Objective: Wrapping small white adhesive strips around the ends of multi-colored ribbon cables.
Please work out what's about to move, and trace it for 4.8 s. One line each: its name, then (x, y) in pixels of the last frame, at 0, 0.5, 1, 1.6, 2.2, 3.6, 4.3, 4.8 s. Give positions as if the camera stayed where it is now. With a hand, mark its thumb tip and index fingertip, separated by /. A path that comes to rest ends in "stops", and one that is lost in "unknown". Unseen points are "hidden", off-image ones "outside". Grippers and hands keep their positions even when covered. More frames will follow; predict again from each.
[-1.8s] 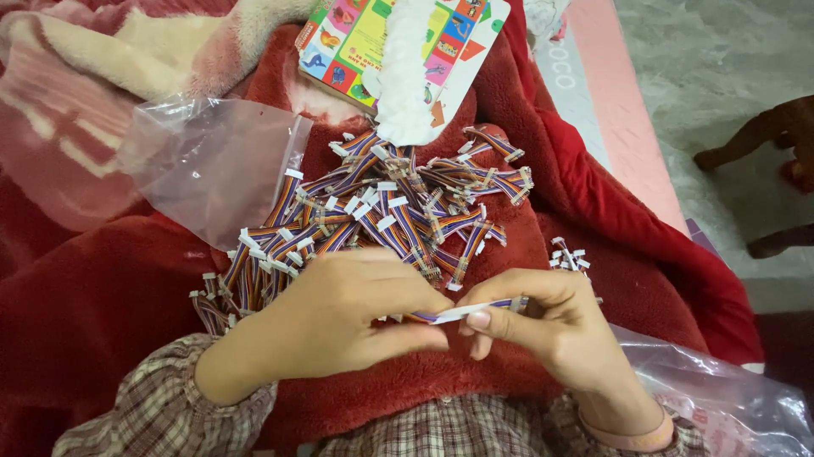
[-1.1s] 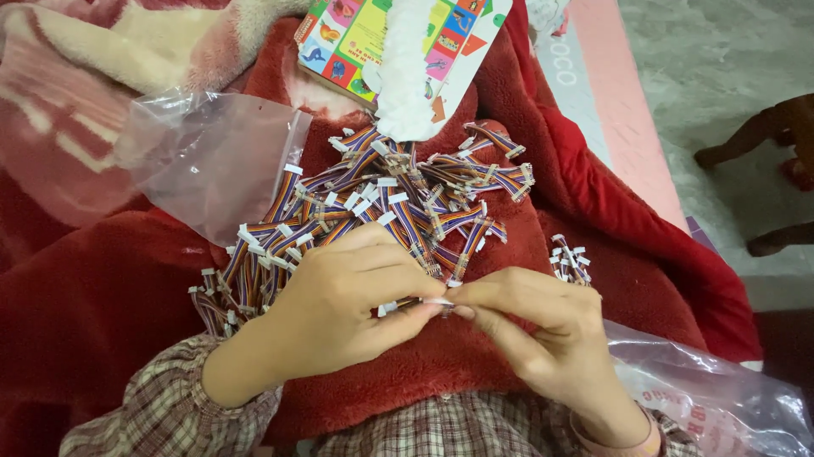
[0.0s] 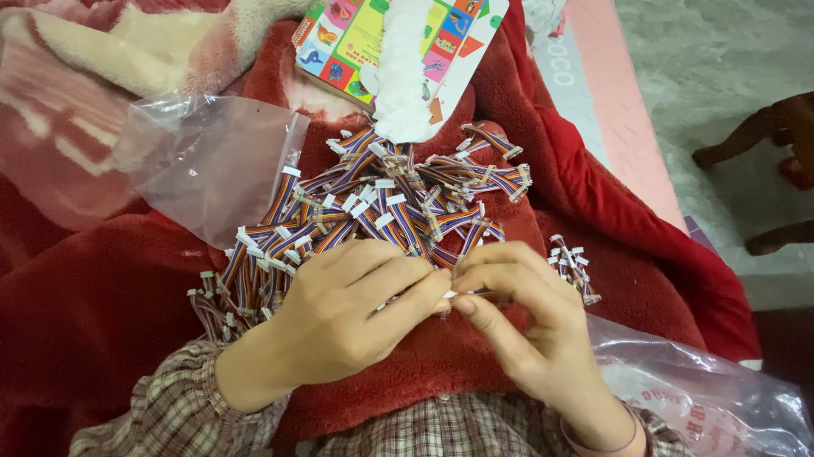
multi-colored ribbon cable with white tape: (450, 294) (455, 292) (434, 278) hidden hidden hidden hidden hidden
long sheet of white adhesive strips: (402, 71) (402, 71) (402, 71) (402, 71) (402, 71) outside stops
left hand: (440, 294)/(444, 280) (448, 307)/(466, 280) (455, 300)/(424, 296) (416, 262)/(434, 263) (380, 104)/(381, 96) (385, 95)/(386, 78) (386, 99)/(381, 82) (392, 108)/(391, 90)
right hand: (460, 304)/(456, 298) (470, 311)/(456, 310) (450, 326)/(437, 309) (585, 272)/(592, 267) (517, 116)/(524, 87) (409, 122)/(397, 115) (412, 122)/(398, 115) (415, 86)/(403, 108)

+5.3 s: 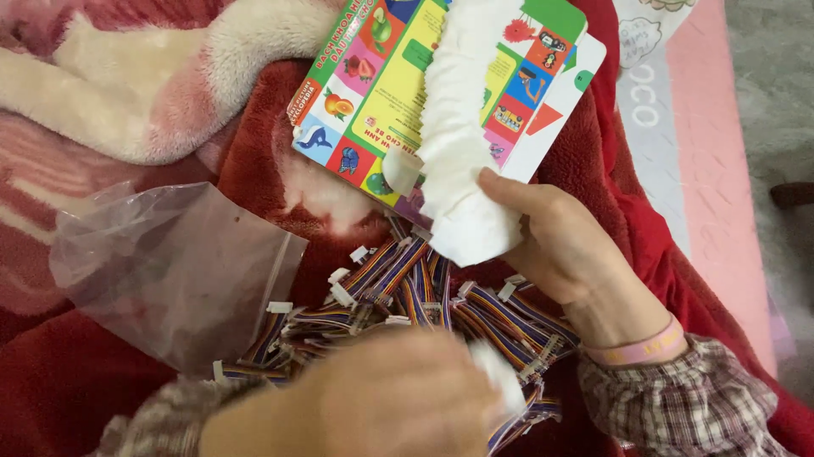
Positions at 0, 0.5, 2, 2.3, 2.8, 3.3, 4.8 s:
long sheet of white adhesive strips: (458, 121) (455, 102) (449, 84) (450, 84) (454, 88) (453, 98) (462, 106)
small white adhesive strip: (499, 378) (358, 54) (396, 53) hidden hidden hidden hidden
left hand: (488, 427)/(491, 408) (395, 198)/(374, 98) (441, 218)/(417, 184) (437, 205)/(425, 196) (442, 186)/(442, 179) (440, 194)/(422, 181) (466, 296)/(454, 297)
right hand: (491, 182)/(464, 177) (475, 236)/(453, 211) (461, 227)/(436, 202) (465, 231)/(438, 209) (480, 238)/(460, 224) (481, 228)/(461, 211) (548, 172)/(506, 171)

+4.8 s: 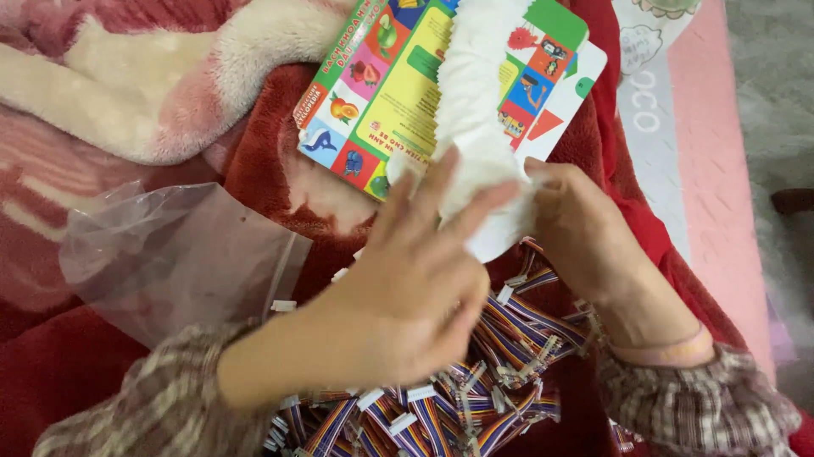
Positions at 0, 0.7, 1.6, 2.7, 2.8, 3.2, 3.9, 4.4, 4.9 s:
long sheet of white adhesive strips: (473, 112) (480, 119) (476, 103) (496, 100) (494, 106) (492, 109) (495, 111) outside (501, 134)
long white backing paper strip: hidden hidden hidden hidden hidden hidden (431, 47) outside (491, 2)
small white adhesive strip: hidden hidden (594, 301) (612, 278) (611, 278) (604, 289) (610, 300) (640, 354) (566, 205)
small white adhesive strip: hidden hidden hidden hidden hidden (455, 24) outside outside outside
left hand: (471, 300)/(460, 301) (492, 223)/(478, 169) (607, 312)/(577, 296) (453, 195)/(460, 175) (469, 193)/(444, 201) (455, 165)/(443, 178) outside outside outside
right hand: (554, 176)/(511, 174) (546, 163)/(496, 147) (514, 186)/(481, 178) (494, 217)/(469, 204) (497, 215)/(475, 205) (492, 219)/(470, 208) (507, 230)/(472, 229) (537, 252)/(480, 259) (509, 126)/(524, 106)

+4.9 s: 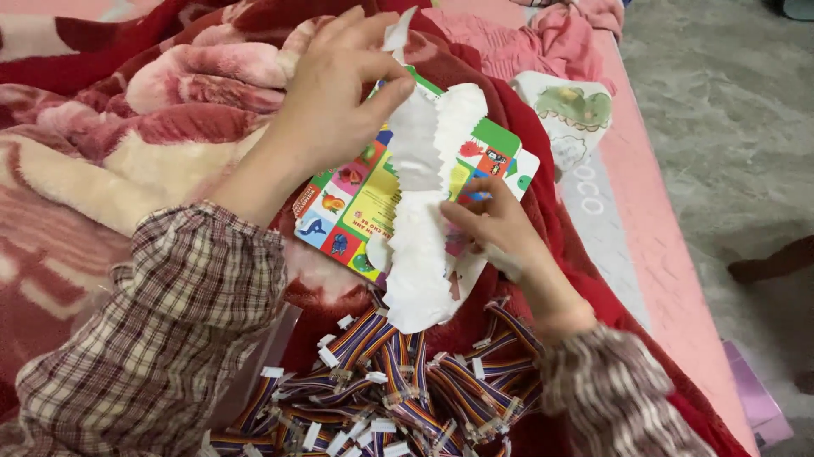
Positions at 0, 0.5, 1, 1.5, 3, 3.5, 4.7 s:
long sheet of white adhesive strips: (426, 213) (420, 214) (430, 217) (450, 220) hidden (421, 202) (421, 202)
long white backing paper strip: (413, 133) (412, 136) (371, 28) (363, 32) outside outside hidden
small white adhesive strip: (504, 263) (503, 231) (491, 251) (524, 289) outside outside outside
small white adhesive strip: (399, 32) (389, 43) hidden hidden (481, 237) (557, 378) outside
left hand: (407, 87)/(406, 85) (400, 86)/(392, 92) (335, 11)/(324, 14) outside (460, 253)/(485, 236) (479, 436)/(540, 345) outside
right hand: (449, 207)/(462, 191) (432, 201)/(442, 213) (437, 226)/(442, 233) (475, 231)/(512, 191) outside outside outside

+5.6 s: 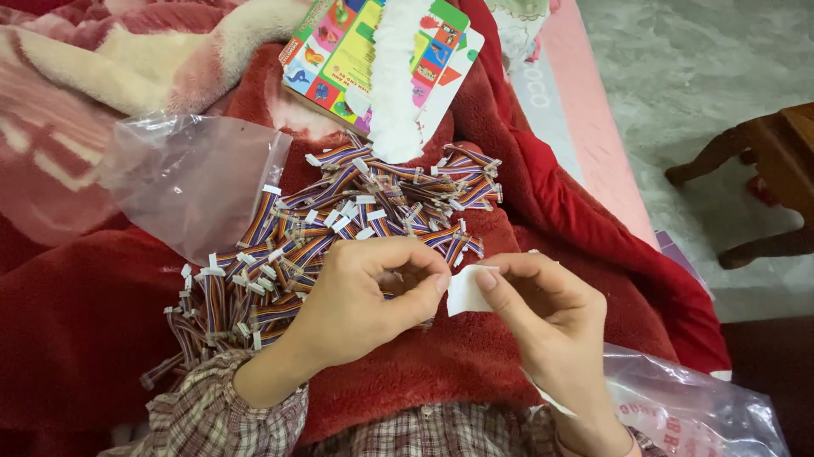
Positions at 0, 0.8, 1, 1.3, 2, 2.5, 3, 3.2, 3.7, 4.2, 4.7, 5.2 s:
small white adhesive strip: (549, 396) (521, 414) (513, 407) (521, 400) (521, 402) (520, 400) (563, 408) (530, 404) (618, 353) (505, 354) (580, 349) (538, 360)
small white adhesive strip: (471, 289) (459, 275) (464, 277) (469, 272) (476, 274) (475, 272) (465, 275) (453, 251) (564, 228) (516, 254) (467, 281) hidden
small white adhesive strip: hidden hidden hidden hidden hidden hidden hidden hidden (434, 246) (520, 285) (462, 208) (526, 320)
left hand: (439, 288)/(445, 287) (450, 285)/(451, 288) (457, 288)/(458, 287) (459, 290)/(460, 289) (464, 286)/(471, 284) (463, 284)/(469, 281) (452, 290)/(459, 279) (463, 287)/(466, 275) (388, 258)/(395, 249) (516, 301)/(488, 281) (415, 248)/(447, 227) (529, 355)/(511, 321)
right hand: (486, 286)/(482, 270) (467, 304)/(460, 276) (471, 301)/(466, 278) (480, 296)/(472, 278) (488, 294)/(483, 277) (485, 290)/(484, 274) (495, 293)/(483, 262) (480, 282)/(473, 264) (604, 229)/(586, 232) (466, 269)/(469, 201) (485, 256)/(465, 202) (447, 269)/(447, 200)

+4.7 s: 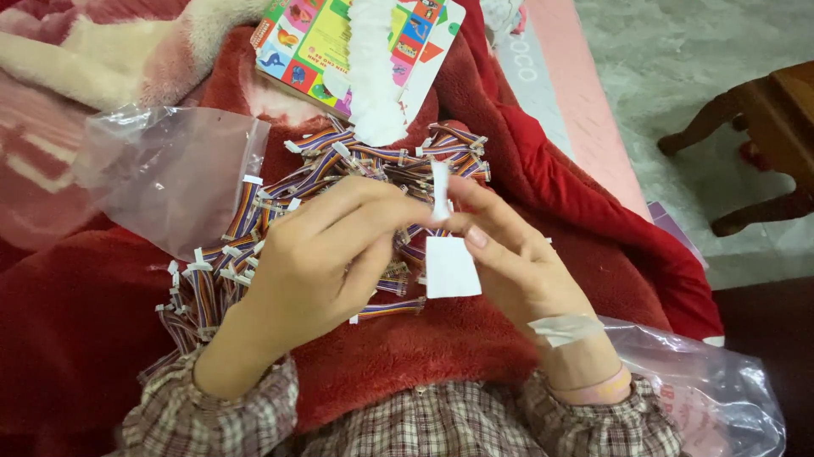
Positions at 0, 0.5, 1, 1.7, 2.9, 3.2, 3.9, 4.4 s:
small white adhesive strip: (567, 330) (526, 343) (487, 355) (566, 309) (534, 374) (507, 387) (534, 359) (521, 370)
small white adhesive strip: (452, 267) hidden hidden (382, 246) (415, 148) (380, 140) (432, 193) (410, 181)
small white adhesive strip: (440, 190) (508, 303) (484, 270) (583, 234) (527, 282) (507, 297) (473, 282) (473, 282)
multi-colored ribbon cable: hidden hidden hidden hidden (412, 272) (412, 274) (424, 326) (415, 328)
left hand: (394, 235)/(425, 212) (511, 339)/(493, 305) (493, 270)/(465, 156) (369, 243)/(372, 231) (405, 262)/(391, 159) (406, 255)/(385, 167) (417, 343)/(421, 219) (403, 293)/(394, 197)
right hand: (468, 240)/(448, 186) (431, 256)/(430, 184) (420, 272)/(424, 190) (486, 227)/(470, 206) (440, 292)/(421, 317) (420, 296)/(390, 308) (446, 350)/(445, 349) (422, 333)/(400, 344)

